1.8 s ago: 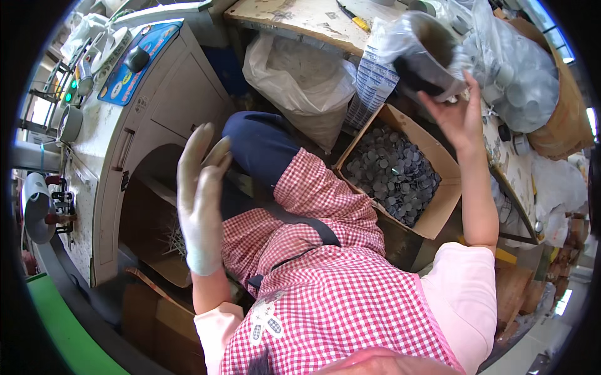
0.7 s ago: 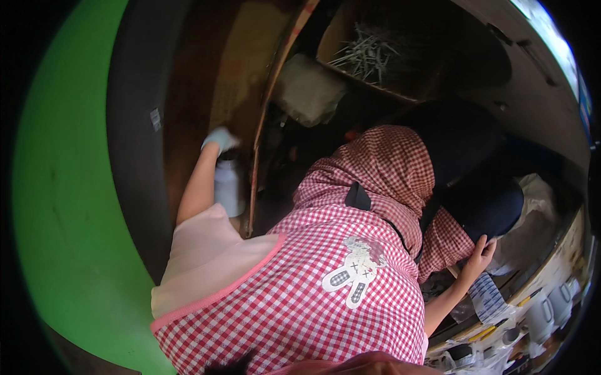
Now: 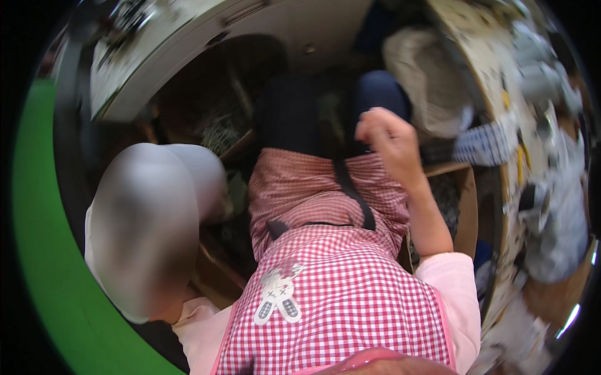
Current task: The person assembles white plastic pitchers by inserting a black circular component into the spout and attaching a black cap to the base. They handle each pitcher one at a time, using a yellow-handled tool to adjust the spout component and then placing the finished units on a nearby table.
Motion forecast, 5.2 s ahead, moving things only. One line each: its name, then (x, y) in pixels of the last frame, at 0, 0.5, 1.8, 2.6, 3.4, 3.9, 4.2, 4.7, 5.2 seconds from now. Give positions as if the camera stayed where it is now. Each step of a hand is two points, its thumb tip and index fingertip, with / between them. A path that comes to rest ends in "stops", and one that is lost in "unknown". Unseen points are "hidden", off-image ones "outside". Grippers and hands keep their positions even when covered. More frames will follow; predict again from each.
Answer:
white plastic pitcher: (178, 187) (373, 144) (265, 142) (214, 114) (189, 80) (271, 68) (247, 80) (287, 133) (287, 139)
yellow-handled knife: (505, 96) (505, 96) (363, 194) (289, 176) (512, 99) stops
white plastic sprue: hidden (305, 110) (310, 209) hidden hidden hidden hidden hidden hidden
left hand: (173, 221)/(145, 203) (321, 136)/(335, 125) (318, 185)/(307, 179) (266, 132)/(209, 132) (150, 132)/(130, 135) (167, 119)/(163, 109) (200, 156)/(168, 115) (316, 170)/(280, 113) (323, 182)/(298, 126)
right hand: (367, 122)/(362, 128) (503, 87)/(506, 87) (350, 173)/(368, 209) (268, 151)/(270, 180) (478, 75)/(476, 79) (447, 111)/(449, 107) (455, 101)/(458, 99) (355, 168)/(327, 138) (319, 176)/(302, 164)

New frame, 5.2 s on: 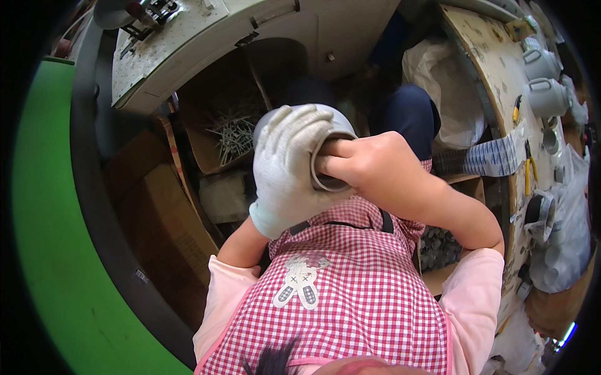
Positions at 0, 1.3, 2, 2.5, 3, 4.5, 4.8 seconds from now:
white plastic pitcher: (315, 141) (336, 163) (370, 136) (370, 120) (370, 116) (371, 129) (366, 122)
white plastic pitcher: (115, 12) outside hidden hidden hidden hidden hidden
left hand: (347, 180)/(331, 127) (325, 105)/(324, 119) (375, 84)/(372, 95) (367, 75)/(365, 81) (371, 73)/(375, 70) (351, 169)/(348, 197) (337, 146)/(346, 136)

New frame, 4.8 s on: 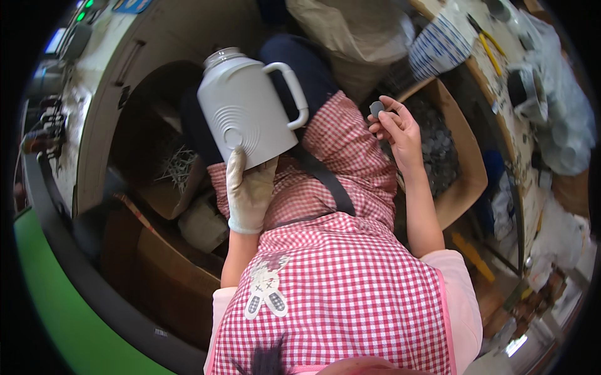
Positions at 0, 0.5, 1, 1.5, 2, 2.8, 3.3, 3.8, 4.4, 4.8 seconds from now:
gray round disc: (377, 109) (357, 109) (258, 136) (298, 115) hidden hidden hidden hidden hidden hidden
dark gray round disc: hidden hidden hidden hidden hidden hidden hidden (402, 125) (263, 140) (272, 139)
left hand: (232, 151)/(243, 132) (220, 147)/(231, 129) (246, 153)/(255, 135) (244, 155)/(252, 139) (227, 148)/(226, 133) (220, 149)/(227, 133) (224, 150)/(229, 134) (231, 153)/(237, 137) (261, 156)/(258, 135) (255, 150)/(266, 135)
right hand: (385, 116)/(381, 107) (369, 113)/(362, 109) (265, 135)/(269, 133) (315, 115)/(318, 120) (416, 145)/(418, 148) (391, 139)/(395, 134) (398, 144)/(402, 141) (406, 130)/(399, 128) (267, 137)/(270, 133) (278, 136)/(283, 135)

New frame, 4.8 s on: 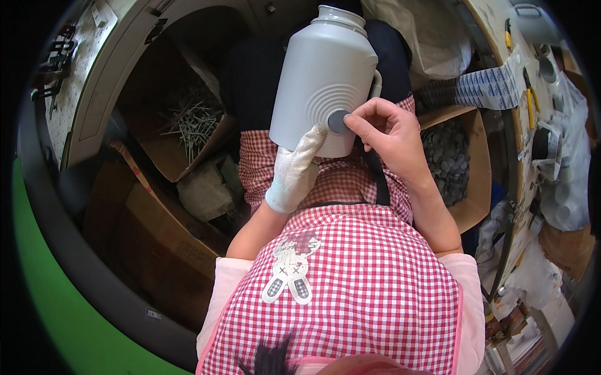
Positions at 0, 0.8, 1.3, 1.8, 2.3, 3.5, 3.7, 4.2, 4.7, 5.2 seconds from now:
white plastic pitcher: (324, 84) (316, 88) (330, 73) (311, 56) (284, 68) (313, 90) (323, 93) (352, 44) (65, 95) hidden
yellow-handled knife: (508, 35) (508, 35) (508, 35) (464, 38) (322, 84) (426, 69) (419, 72) (461, 52) (496, 36) (514, 29)
dark gray round disc: (339, 122) (315, 114) (301, 100) (277, 90) (297, 82) (297, 115) (298, 117) (300, 71) (68, 74) hidden
left hand: (314, 127)/(326, 113) (308, 124)/(309, 100) (305, 109)/(298, 86) (283, 110)/(279, 86) (281, 104)/(293, 88) (283, 123)/(286, 97) (292, 124)/(289, 96) (210, 79)/(239, 60) (60, 162)/(55, 151) unknown
right hand: (348, 121)/(350, 121) (319, 108)/(350, 95) (323, 95)/(350, 86) (496, 20)/(502, 26) (351, 93)/(319, 64) (439, 23)/(409, 23) (429, 24)/(396, 23) (475, 11)/outside (488, 17)/(504, 29) (416, 24)/(412, 14)

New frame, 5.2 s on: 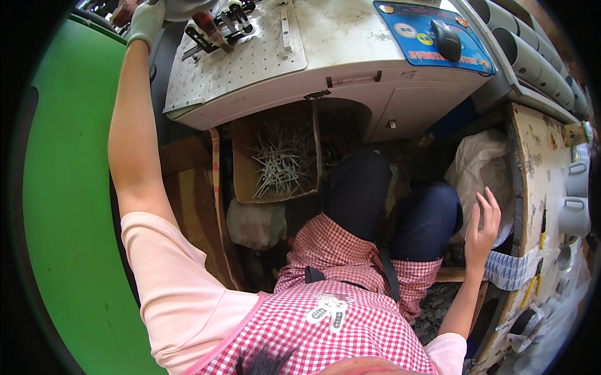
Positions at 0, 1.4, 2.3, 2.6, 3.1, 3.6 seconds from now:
white plastic pitcher: (186, 7) hidden outside stops
white plastic pitcher: hidden (204, 301) (345, 258) (341, 246) (296, 266) (334, 249)
yellow-handled knife: (543, 230) (543, 230) (543, 230) (486, 249) (361, 262) (358, 308)
white plastic sprue: hidden hidden (275, 233) (306, 238) (247, 225) (311, 297)
left hand: (160, 2)/(161, 5) (189, 275)/(178, 281) (293, 261)/(318, 205) (337, 284)/(322, 253) (282, 241)/(278, 219) (337, 308)/(327, 285)
right hand: (477, 206)/(479, 195) (437, 228)/(435, 212) (546, 213)/(550, 207) (501, 217)/(495, 212) (364, 267)/(359, 247) (382, 300)/(383, 283)

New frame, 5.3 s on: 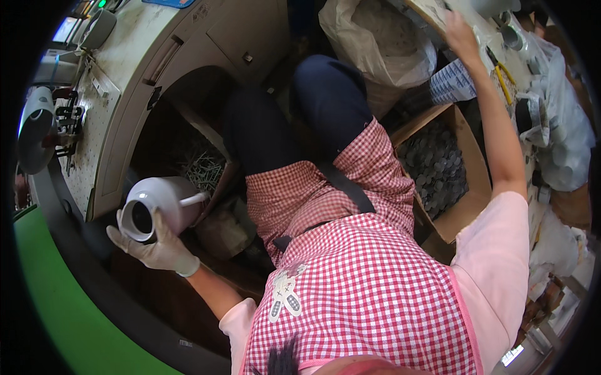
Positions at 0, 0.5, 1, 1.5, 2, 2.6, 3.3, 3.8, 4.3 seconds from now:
white plastic pitcher: (161, 206) (158, 190) (190, 176) (206, 182) (218, 181) (225, 167) (281, 121) (302, 116) (311, 129)
yellow-handled knife: (445, 13) (475, 38) (475, 38) (475, 38) (475, 38) (475, 38) (475, 38) (475, 38) hidden
white sealing ring: hidden hidden hidden (324, 58) (226, 192) hidden hidden hidden hidden
left hand: (154, 202)/(115, 218) (141, 207)/(150, 223) (193, 182)/(137, 176) (247, 185)/(148, 167) (273, 192)/(185, 158) (289, 186)/(213, 148) (188, 172)/(233, 139) (273, 160)/(284, 128) (271, 176)/(288, 140)
right hand: (439, 19)/(439, 22) (389, 37)/(384, 32) (401, 51)/(400, 44) (329, 66)/(323, 62) (264, 200)/(233, 193) (274, 186)/(264, 185) (331, 20)/(332, 30) (48, 108)/(58, 69) unknown

